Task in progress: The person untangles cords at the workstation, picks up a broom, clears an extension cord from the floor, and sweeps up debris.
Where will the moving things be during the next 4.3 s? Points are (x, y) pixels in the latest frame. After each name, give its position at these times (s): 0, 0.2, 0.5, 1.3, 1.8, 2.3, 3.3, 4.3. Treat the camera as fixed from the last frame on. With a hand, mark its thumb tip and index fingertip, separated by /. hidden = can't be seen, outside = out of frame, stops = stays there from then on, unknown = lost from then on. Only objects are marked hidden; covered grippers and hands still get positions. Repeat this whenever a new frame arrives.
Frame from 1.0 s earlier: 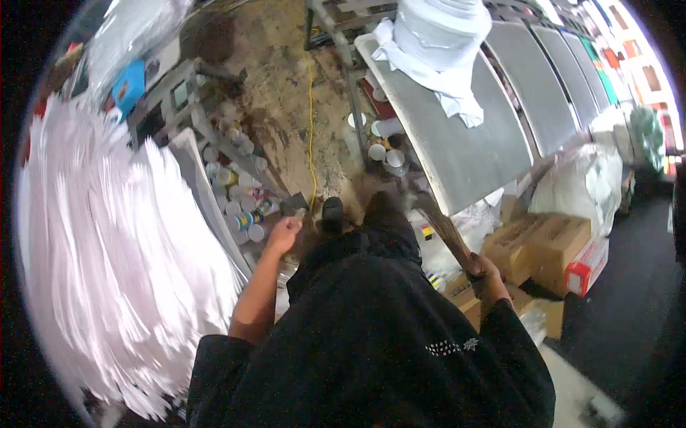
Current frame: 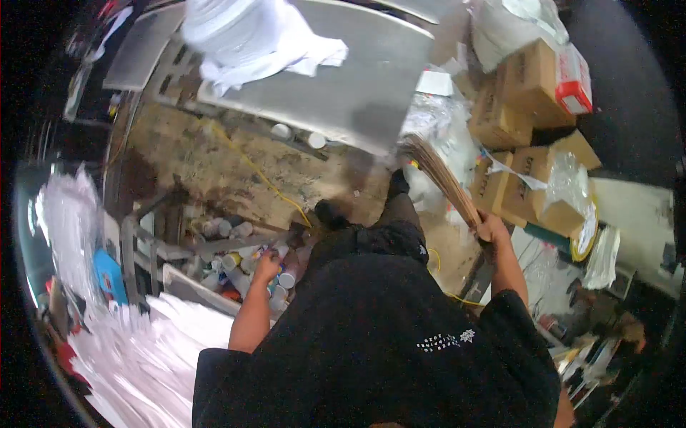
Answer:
brown stick broom: (447, 185) (465, 181) (454, 174) (520, 172) (476, 117) (503, 184) (521, 102) (525, 92)
left hand: (282, 255)/(276, 249) (293, 246)/(287, 243) (371, 211)/(362, 205) (400, 203)/(390, 197) (438, 178)/(428, 172) (459, 123)/(453, 121) (457, 62)/(455, 42) (457, 48)/(446, 36)
right hand: (471, 227)/(473, 209) (490, 228)/(491, 208) (467, 197)/(470, 187) (538, 211)/(537, 201) (479, 138)/(481, 140) (508, 221)/(509, 218) (538, 116)/(525, 124) (546, 112)/(545, 112)

